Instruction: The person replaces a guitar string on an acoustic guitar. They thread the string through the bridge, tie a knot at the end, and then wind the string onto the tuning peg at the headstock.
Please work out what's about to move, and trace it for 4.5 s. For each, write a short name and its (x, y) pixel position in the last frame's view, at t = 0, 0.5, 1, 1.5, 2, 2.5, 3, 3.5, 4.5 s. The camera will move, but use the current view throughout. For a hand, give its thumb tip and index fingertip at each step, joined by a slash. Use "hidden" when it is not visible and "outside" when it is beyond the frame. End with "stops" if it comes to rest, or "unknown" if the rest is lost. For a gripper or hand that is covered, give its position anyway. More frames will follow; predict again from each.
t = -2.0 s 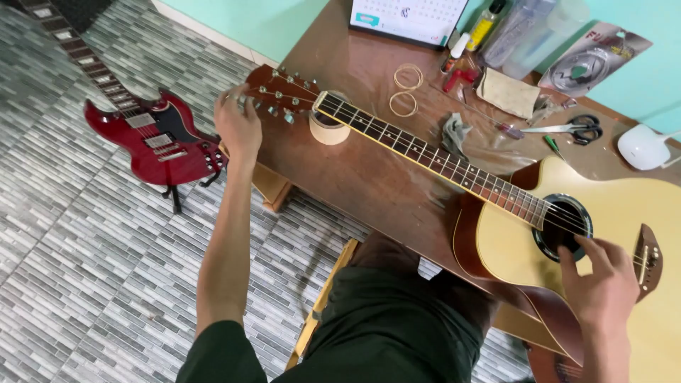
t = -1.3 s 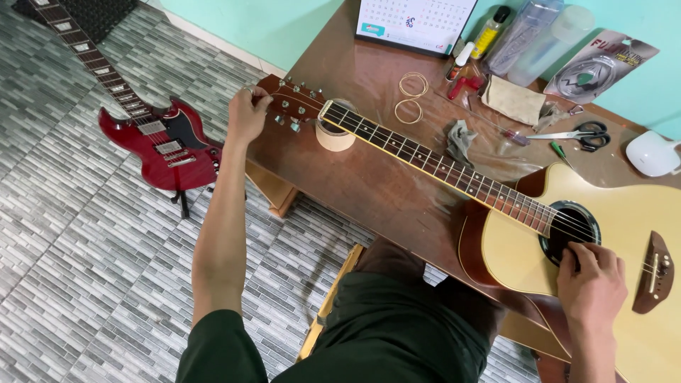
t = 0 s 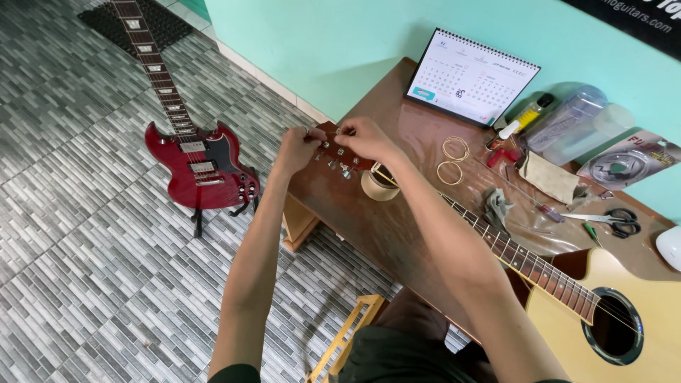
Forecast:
bronze guitar string: (484, 240) (497, 294) (513, 360) outside outside outside outside outside outside
left hand: (318, 141)/(325, 136) (403, 182)/(411, 171) (510, 362)/(513, 358) outside outside outside outside outside outside
right hand: (333, 140)/(337, 140) (396, 171)/(387, 165) (512, 362)/(510, 359) outside outside outside outside outside outside

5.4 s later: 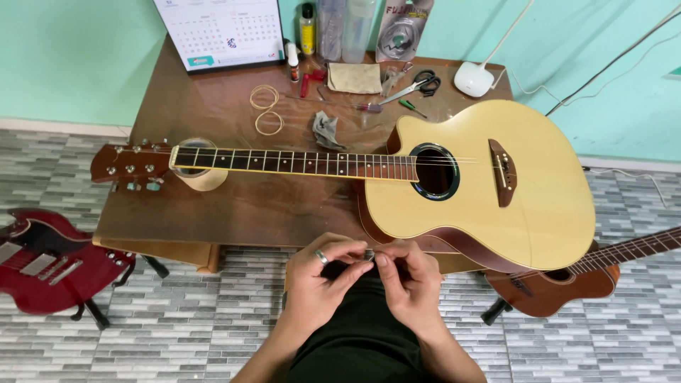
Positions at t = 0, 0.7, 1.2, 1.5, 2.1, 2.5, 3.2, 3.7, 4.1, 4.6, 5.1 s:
bronze guitar string: (372, 255) (372, 255) (365, 265) (371, 286) (363, 267) (370, 264) (370, 264) (378, 267) (376, 270) (385, 293) (381, 266)
left hand: (372, 265)/(365, 246) (364, 257)/(362, 259) (356, 265)/(352, 265) (358, 277)/(356, 276) (352, 267)/(353, 265) (361, 266)/(364, 263) (366, 262)/(364, 261) (373, 264)/(375, 261) (371, 265)/(374, 265) (358, 260)/(369, 270) (376, 267)/(377, 262)
right hand: (380, 257)/(380, 256) (378, 260)/(381, 263) (372, 272)/(375, 272) (375, 287)/(374, 285) (366, 276)/(362, 269) (374, 273)/(373, 269) (370, 267)/(376, 273) (384, 270)/(383, 266) (381, 268)/(383, 270) (384, 270)/(397, 275) (387, 266)/(388, 264)

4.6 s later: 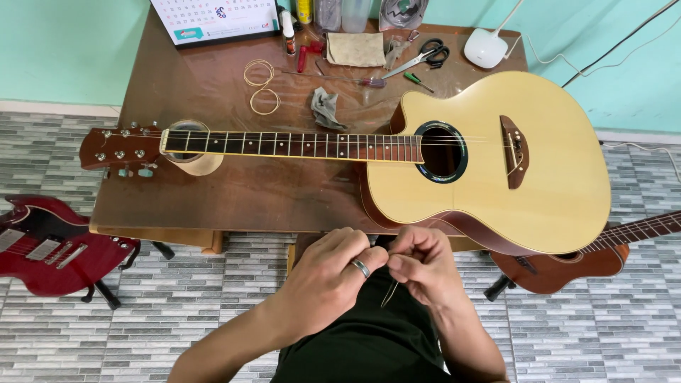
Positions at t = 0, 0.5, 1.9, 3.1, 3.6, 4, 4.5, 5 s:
bronze guitar string: (389, 285) (384, 258) (380, 245) (427, 150) (279, 117) (376, 300) (353, 229) (419, 174)
left hand: (360, 252)/(372, 262) (380, 260)/(381, 255) (369, 245)/(375, 244) unknown
right hand: (388, 261)/(402, 265) (391, 256)/(392, 254) (384, 248)/(381, 241) (537, 170)/(549, 153) (545, 140)/(545, 142) (524, 215)/(522, 205) (464, 186)/(455, 168) (509, 152)/(515, 141)

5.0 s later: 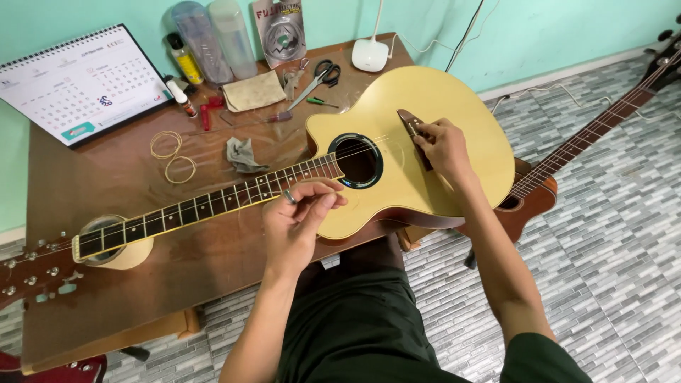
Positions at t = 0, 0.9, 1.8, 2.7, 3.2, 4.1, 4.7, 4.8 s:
bronze guitar string: (319, 194) (321, 265) (291, 266) (327, 263) (337, 292) (307, 279) (319, 285) (322, 286)
left hand: (334, 197)/(334, 196) (319, 250)/(322, 245) (252, 257)/(254, 288) (325, 275)/(322, 261) (321, 275)/(326, 269) (286, 256)/(291, 272) (303, 264)/(313, 254) (305, 265)/(317, 259)
right hand: (417, 138)/(418, 127) (356, 282)/(349, 214) (395, 259)/(415, 275) (333, 264)/(324, 259) (354, 270)/(358, 291) (338, 266)/(330, 266) (323, 266)/(314, 260) (323, 266)/(314, 261)

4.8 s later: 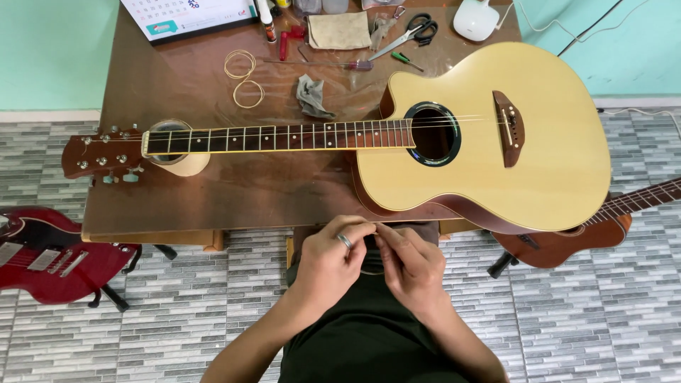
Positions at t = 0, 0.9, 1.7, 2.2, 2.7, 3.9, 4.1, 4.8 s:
bronze guitar string: (372, 255) (376, 253) (380, 264) (376, 245) (381, 262) (384, 302) (387, 299) (378, 285)
left hand: (360, 230)/(376, 228) (331, 219)/(345, 208) (362, 245)/(370, 244) (371, 242)/(368, 230) (374, 246)/(376, 238) (380, 289)/(379, 298) (373, 281)/(385, 291) (374, 266)/(371, 270)
right hand: (377, 236)/(371, 228) (390, 235)/(387, 236) (388, 234)/(380, 241) (390, 232)/(386, 234) (381, 234)/(378, 242) (383, 277)/(384, 283) (389, 267)/(392, 272) (379, 259)/(376, 261)

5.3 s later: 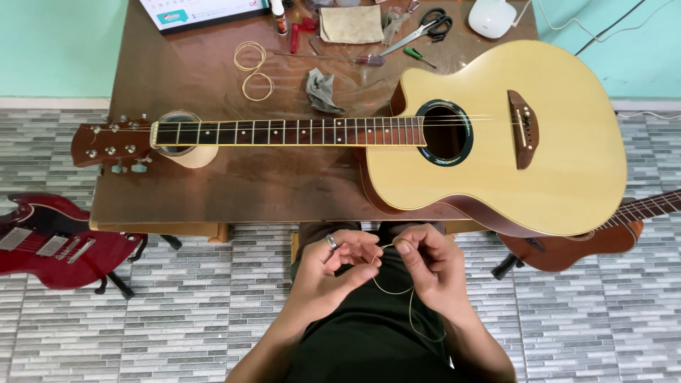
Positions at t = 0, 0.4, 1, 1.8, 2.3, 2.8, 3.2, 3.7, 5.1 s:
bronze guitar string: (394, 272) (363, 225) (401, 262) (391, 241) (340, 200) (386, 239) (387, 241) (390, 242) (383, 222)
left hand: (377, 268)/(379, 243) (342, 214)/(344, 225) (400, 231)/(400, 248) (377, 210)/(375, 236) (305, 180)/(310, 209) (377, 208)/(372, 233) (380, 212)/(375, 235) (382, 216)/(382, 239) (359, 201)/(369, 216)
right hand: (401, 244)/(402, 250) (391, 254)/(386, 246) (410, 253)/(417, 238) (409, 226)/(395, 213) (421, 230)/(409, 213) (391, 224)/(383, 211) (391, 223)/(377, 219) (397, 218)/(383, 223) (409, 210)/(394, 215)

